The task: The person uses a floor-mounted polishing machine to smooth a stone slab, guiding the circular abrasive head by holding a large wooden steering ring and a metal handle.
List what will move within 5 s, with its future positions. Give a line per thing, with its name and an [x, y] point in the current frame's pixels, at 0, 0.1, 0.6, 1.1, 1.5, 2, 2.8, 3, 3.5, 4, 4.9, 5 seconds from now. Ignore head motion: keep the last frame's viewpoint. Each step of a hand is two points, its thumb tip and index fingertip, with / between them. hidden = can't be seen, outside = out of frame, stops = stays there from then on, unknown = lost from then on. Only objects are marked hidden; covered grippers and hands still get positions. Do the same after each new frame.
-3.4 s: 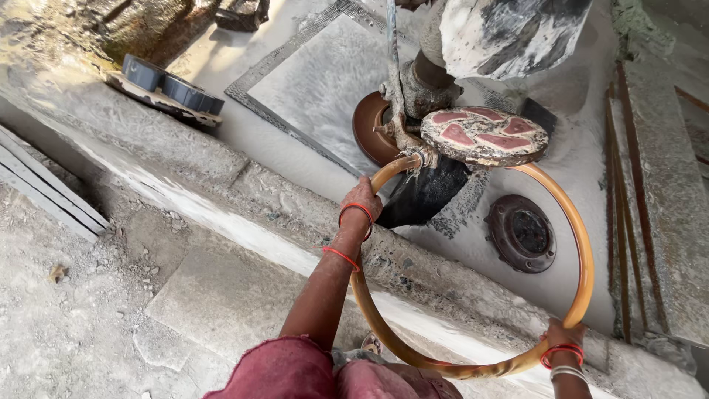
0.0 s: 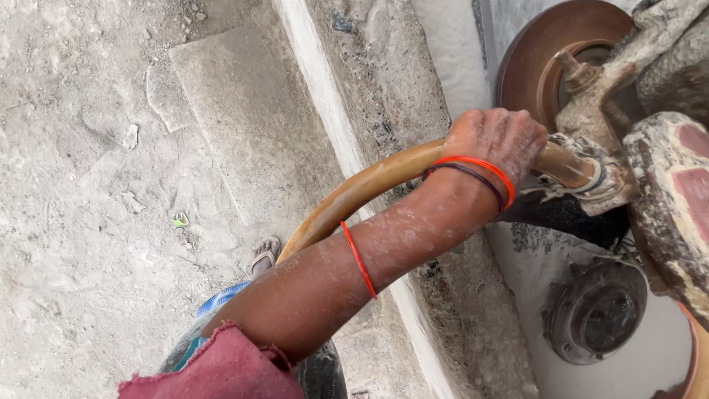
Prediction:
stone polishing machine with ring handle: [604, 177] [600, 178] [569, 202] [566, 203] [571, 205] [565, 203] [580, 174] [595, 169] [610, 179] [585, 164] [524, 120] [521, 113]
left hand: [514, 150]/[515, 154] [509, 147]/[505, 156] [484, 179]/[484, 181] [492, 183]/[490, 181] [499, 191]/[498, 187] [488, 184]/[487, 180] [503, 140]/[501, 141] [522, 144]/[519, 147] [563, 170]/[554, 164] [539, 159]/[528, 151] [447, 66]/[442, 65] [442, 56]/[435, 55]
right hand: [646, 361]/[651, 379] [643, 367]/[647, 386] [635, 377]/[639, 395] [639, 382]/[644, 398] [644, 381]/[650, 396] [633, 386]/outside [645, 365]/[646, 382] [671, 359]/[668, 378] [700, 355]/outside [690, 369]/[696, 380] [611, 353]/[606, 371] [604, 355]/[597, 373]

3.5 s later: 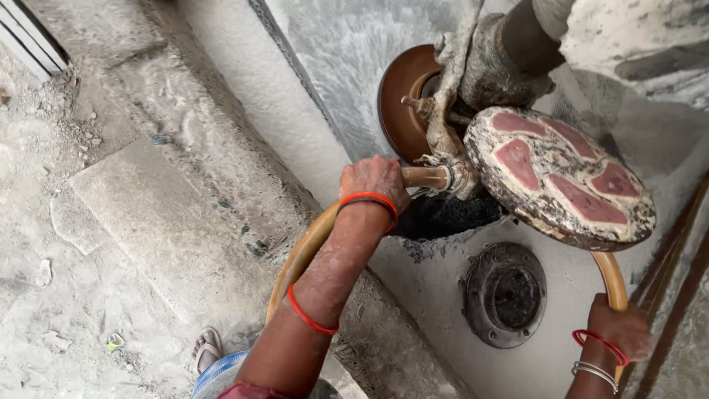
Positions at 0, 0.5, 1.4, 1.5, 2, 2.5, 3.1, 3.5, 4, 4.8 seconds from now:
stone polishing machine with ring handle: [460, 177] [433, 173] [366, 154] [361, 150] [360, 165] [387, 183] [374, 183] [350, 153] [328, 128] [320, 112]
left hand: [395, 185]/[391, 182] [368, 184]/[362, 180] [263, 137]/[263, 136] [256, 131]/[255, 131] [243, 143]/[244, 142] [287, 181]/[285, 181] [271, 170]/[270, 170] [235, 131]/[239, 129] [198, 93]/[203, 93] [200, 78]/[202, 76]
right hand: [602, 297]/[619, 314] [600, 313]/[609, 322] [521, 323]/[526, 342] [515, 328]/[519, 347] [515, 336]/[520, 351] [536, 342]/[539, 359] [524, 337]/[524, 354] [492, 324]/[490, 341] [469, 319]/[465, 338] [448, 311]/[462, 326]

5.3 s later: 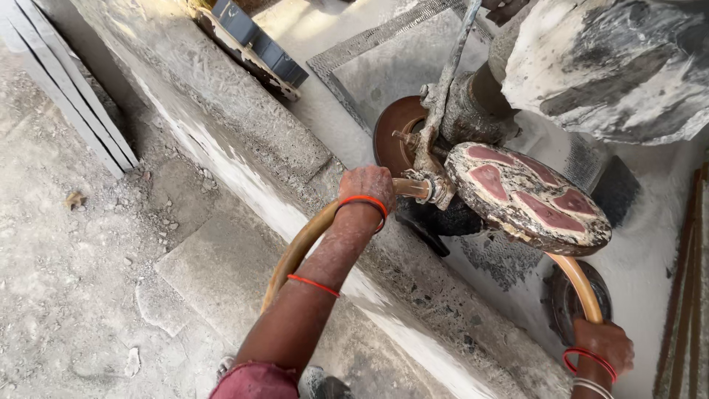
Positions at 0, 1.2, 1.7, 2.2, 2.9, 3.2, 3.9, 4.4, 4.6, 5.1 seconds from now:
stone polishing machine with ring handle: [440, 190] [451, 196] [431, 190] [416, 177] [410, 175] stops
left hand: [386, 201]/[381, 194] [402, 191]/[397, 188] [376, 180]/[372, 180] [352, 164]/[350, 163] [347, 155]/[344, 155] [342, 156]/[341, 156] [337, 158]/[335, 158] [343, 157]/[341, 157] [341, 155]/[341, 155] [337, 153]/[335, 154]
right hand: [582, 323]/[598, 328] [573, 277]/[595, 286] [560, 288]/[582, 294] [536, 290]/[566, 290] [531, 292]/[558, 291] [528, 291]/[552, 297] [526, 288]/[552, 292] [529, 290]/[556, 291] [527, 289]/[554, 289] [527, 289]/[550, 296]

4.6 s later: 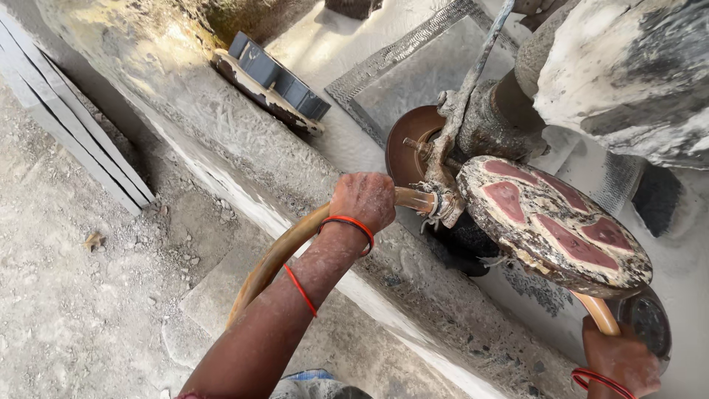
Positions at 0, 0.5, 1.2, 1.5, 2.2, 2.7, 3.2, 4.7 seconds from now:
stone polishing machine with ring handle: [446, 204] [447, 202] [445, 202] [440, 203] [414, 187] [441, 180] [452, 184] [382, 131]
left hand: [383, 196]/[381, 196] [378, 195]/[375, 195] [383, 200]/[379, 201] [380, 197]/[375, 199] [347, 176]/[346, 177] [380, 171]/[379, 171] [399, 178]/[396, 177] [310, 108]/[310, 108]
right hand: [587, 320]/[617, 318] [587, 320]/[612, 325] [586, 308]/[613, 310] [587, 314]/[607, 318] [554, 305]/[580, 310] [578, 284]/[604, 299] [598, 271]/[618, 281] [516, 261]/[539, 272]

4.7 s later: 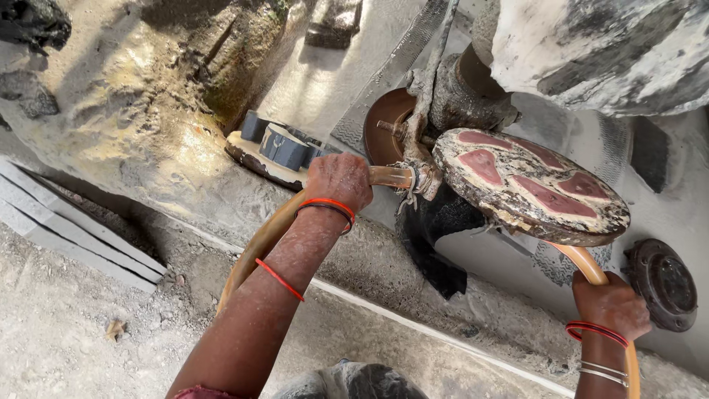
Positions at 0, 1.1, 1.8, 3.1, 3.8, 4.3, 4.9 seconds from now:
stone polishing machine with ring handle: [424, 178] [476, 205] [506, 211] [444, 156] [452, 155] [468, 193] [504, 204]
left hand: [359, 181]/[355, 179] [434, 222]/[428, 220] [481, 228]/[474, 230] [396, 148]/[391, 149] [408, 148]/[406, 148] [450, 194]/[448, 194] [475, 208]/[472, 211]
right hand: [579, 275]/[601, 279] [631, 265]/[643, 274] [647, 249]/[654, 254] [598, 224]/[610, 237] [609, 225]/[621, 230] [624, 237]/[635, 237] [655, 247]/[638, 247]

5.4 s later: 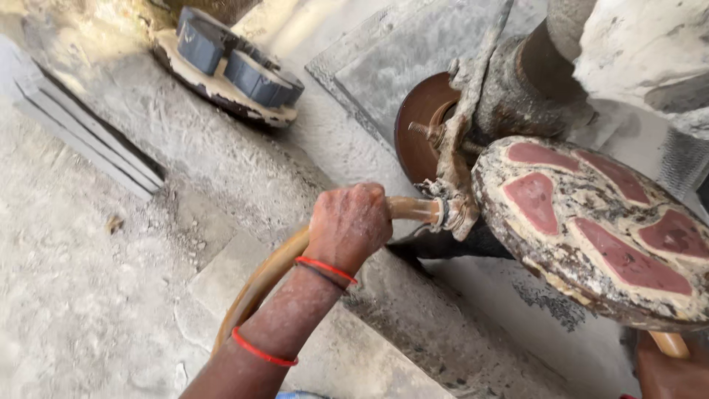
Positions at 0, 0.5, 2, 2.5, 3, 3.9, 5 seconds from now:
stone polishing machine with ring handle: [456, 212] [431, 220] [367, 184] [380, 214] [418, 255] [541, 293] [492, 281]
left hand: [372, 208]/[368, 211] [342, 225]/[339, 225] [271, 183]/[265, 183] [294, 223]/[288, 219] [338, 270]/[329, 263] [492, 338]/[485, 337] [430, 297]/[415, 301]
right hand: [640, 320]/[658, 324] [624, 354]/[651, 355] [561, 330]/[591, 348] [596, 332]/[619, 338] [630, 346]/[649, 362] outside [676, 375]/[691, 374]

